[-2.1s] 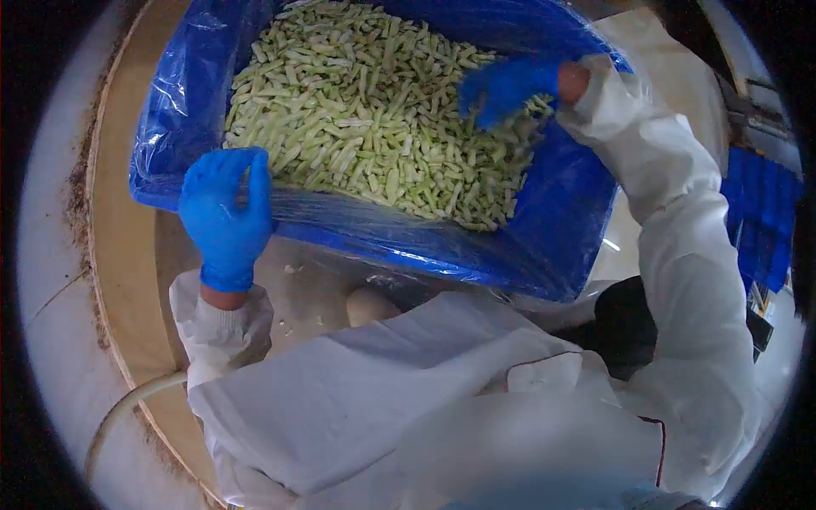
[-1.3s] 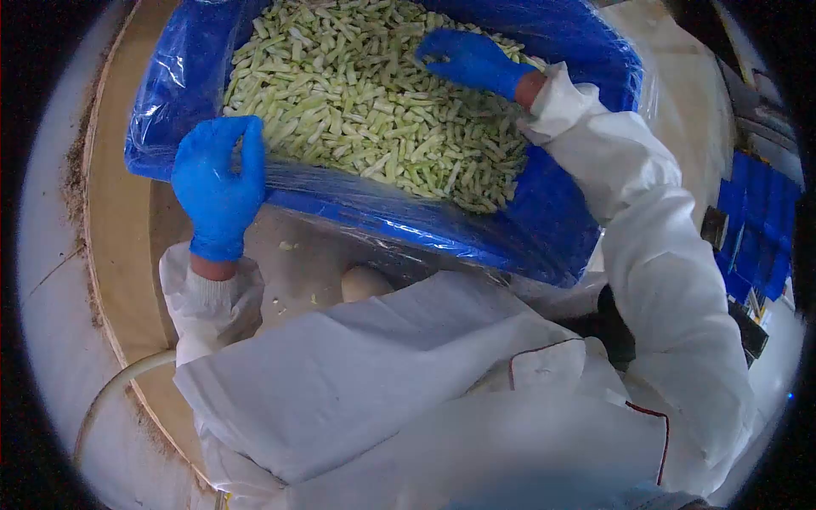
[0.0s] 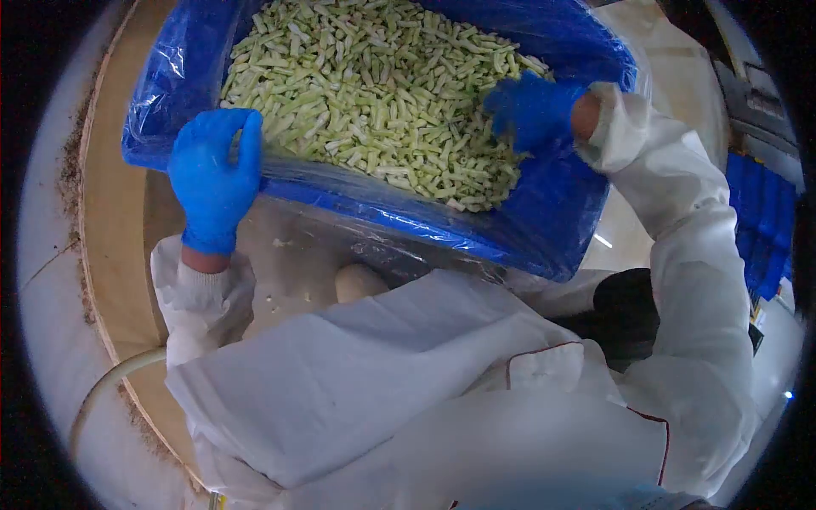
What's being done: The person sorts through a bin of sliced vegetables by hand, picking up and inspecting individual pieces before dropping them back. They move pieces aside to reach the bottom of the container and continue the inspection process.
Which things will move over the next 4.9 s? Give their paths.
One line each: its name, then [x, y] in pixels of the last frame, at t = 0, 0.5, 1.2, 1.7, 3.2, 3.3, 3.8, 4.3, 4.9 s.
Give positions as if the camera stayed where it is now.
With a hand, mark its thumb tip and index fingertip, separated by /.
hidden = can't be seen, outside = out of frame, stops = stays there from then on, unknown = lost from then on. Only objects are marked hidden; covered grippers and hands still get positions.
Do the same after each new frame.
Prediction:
pile of sliced green vegetables: [376, 99] [378, 70] [376, 87] [373, 102] [403, 73] [403, 73] [370, 98] [367, 91] [377, 77]
pale green vegetable slice: hidden hidden hidden hidden [377, 211] [364, 153] hidden hidden hidden
left hand: [254, 121]/[249, 117] [253, 118]/[249, 115] [252, 119]/[248, 115] [251, 121]/[247, 117] [358, 207]/[361, 180] [359, 187]/[371, 148] [196, 115]/[198, 110] [196, 113]/[196, 111] [194, 114]/[194, 115]
right hand: [517, 143]/[499, 128] [328, 145]/[294, 134] [395, 132]/[372, 122] [416, 98]/[392, 79] [418, 178]/[403, 186] [454, 172]/[441, 179] [387, 41]/[393, 25] [442, 137]/[427, 116] [466, 167]/[441, 148]

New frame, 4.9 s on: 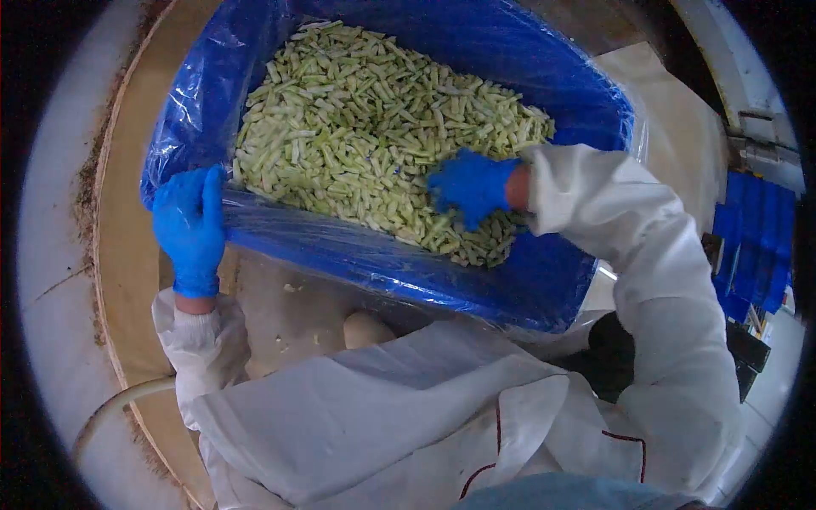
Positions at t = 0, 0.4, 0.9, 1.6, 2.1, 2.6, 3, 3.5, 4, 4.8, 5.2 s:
pile of sliced green vegetables: [386, 138] [384, 152] [383, 157] [388, 140] [372, 153] [379, 137] [372, 155] [387, 138] [385, 155] [383, 162] [383, 130]
left hand: [214, 173]/[214, 173] [215, 173]/[217, 168] [218, 171]/[215, 166] [229, 164]/[224, 156] [227, 169]/[222, 165] stops
right hand: [470, 224]/[447, 205] [463, 89]/[455, 82] [467, 134]/[448, 116] [302, 166]/[281, 152] [413, 186]/[397, 163] [292, 179]/[277, 171] [392, 185]/[367, 171] [299, 196]/[289, 186] [434, 242]/[418, 221] [451, 106]/[437, 90] [275, 151]/[262, 118]

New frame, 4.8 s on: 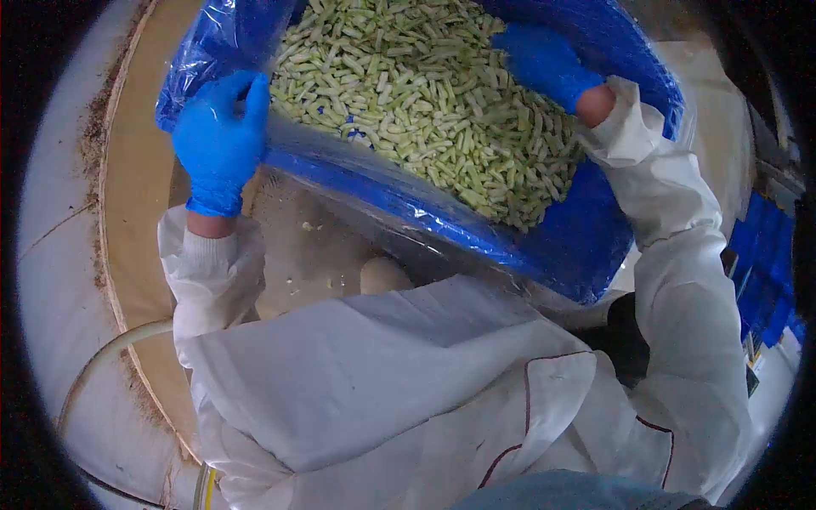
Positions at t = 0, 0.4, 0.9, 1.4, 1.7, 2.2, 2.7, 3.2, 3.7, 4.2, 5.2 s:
pile of sliced green vegetables: [427, 102] [430, 71] [427, 93] [426, 77] [423, 103] [424, 109] [419, 90] [428, 74] [424, 86] [415, 92] [417, 93]
right hand: [506, 58]/[492, 40] [310, 81]/[298, 47] [491, 122]/[471, 107] [341, 111]/[320, 97] [425, 70]/[405, 59] [431, 81]/[436, 77] [430, 58]/[423, 46] [377, 128]/[364, 93] [388, 35]/[389, 6] [347, 10]/outside [347, 1]/outside

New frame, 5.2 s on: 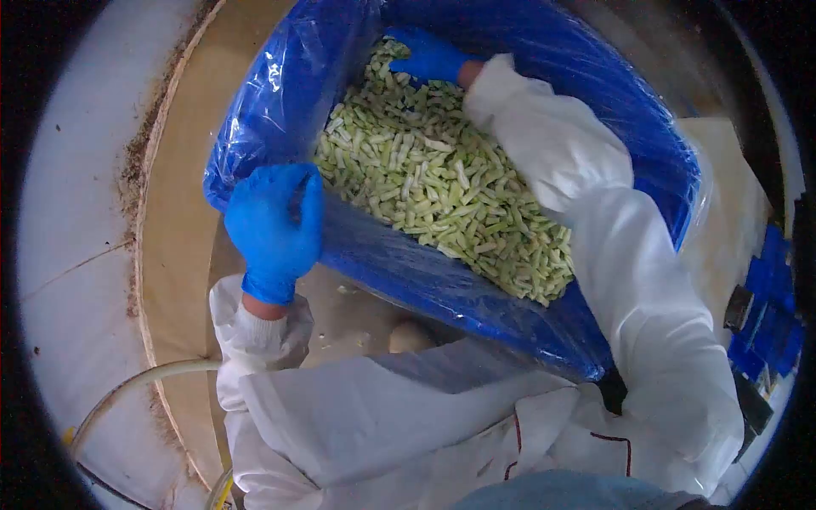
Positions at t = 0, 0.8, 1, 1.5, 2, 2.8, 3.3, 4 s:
pile of sliced green vegetables: [453, 172] [465, 175] [474, 175] [473, 178] [472, 179] [472, 178] [470, 158] [470, 175]
right hand: [387, 72]/[389, 43] [420, 175]/[406, 137] [466, 233]/[437, 204] [445, 245]/[420, 239] [404, 175]/[381, 167] [445, 216]/[418, 200] [360, 174]/[333, 168] [445, 249]/[415, 239]

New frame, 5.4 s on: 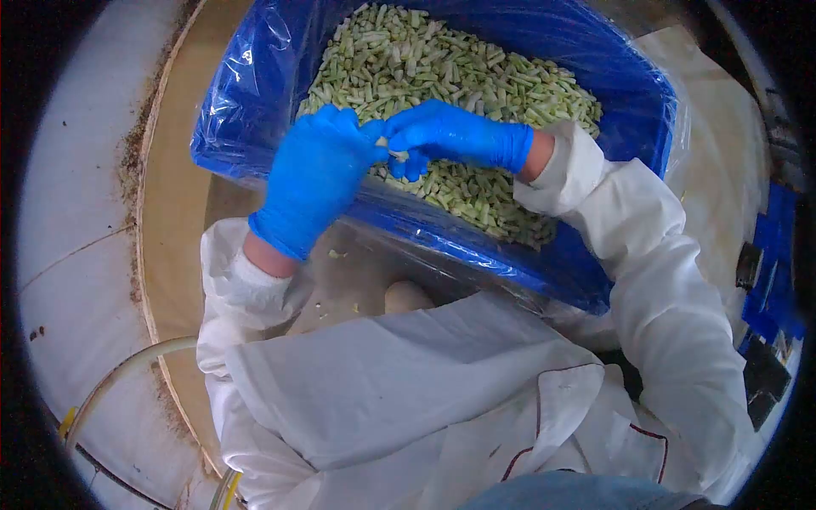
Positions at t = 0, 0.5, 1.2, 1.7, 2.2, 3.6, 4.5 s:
pile of sliced green vegetables: [449, 108] [449, 108] [464, 124] [465, 123] [557, 124] [496, 133] [476, 124]
pale green vegetable slice: [389, 148] [379, 185] hidden hidden hidden hidden hidden
left hand: [366, 152]/[371, 133] [367, 215]/[381, 189] [347, 30]/[348, 27] [351, 41]/[349, 41] [529, 129]/[524, 120] [455, 95]/[473, 63] [374, 163]/[412, 146]
right hand: [392, 142]/[387, 156] [453, 240]/[441, 238] [659, 196]/[657, 173] [659, 185]/[651, 166] [565, 156]/[550, 134] [649, 154]/[650, 147] [650, 157]/[643, 143]

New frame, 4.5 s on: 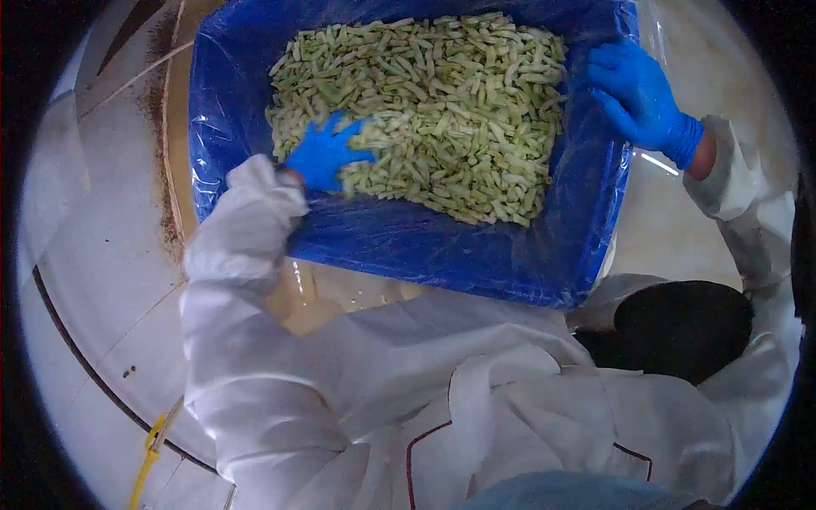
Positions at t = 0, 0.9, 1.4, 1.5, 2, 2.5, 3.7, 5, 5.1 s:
pale green vegetable slice: hidden [432, 157] [458, 287] hidden hidden hidden hidden hidden hidden
left hand: [342, 184]/[370, 158] [408, 162]/[410, 149] [421, 268]/[444, 266] [351, 177]/[369, 159] [522, 79]/[534, 52] [339, 86]/[347, 63] [513, 228]/[522, 221] [497, 130]/[507, 100] [463, 112]/[474, 81]
right hand: [601, 95]/[588, 79] [485, 164]/[469, 131] [518, 287]/[513, 278] [529, 254]/[504, 233] [591, 96]/[582, 81] [594, 98]/[586, 83] [595, 96]/[584, 79] [601, 104]/[592, 86] [603, 107]/[598, 90]

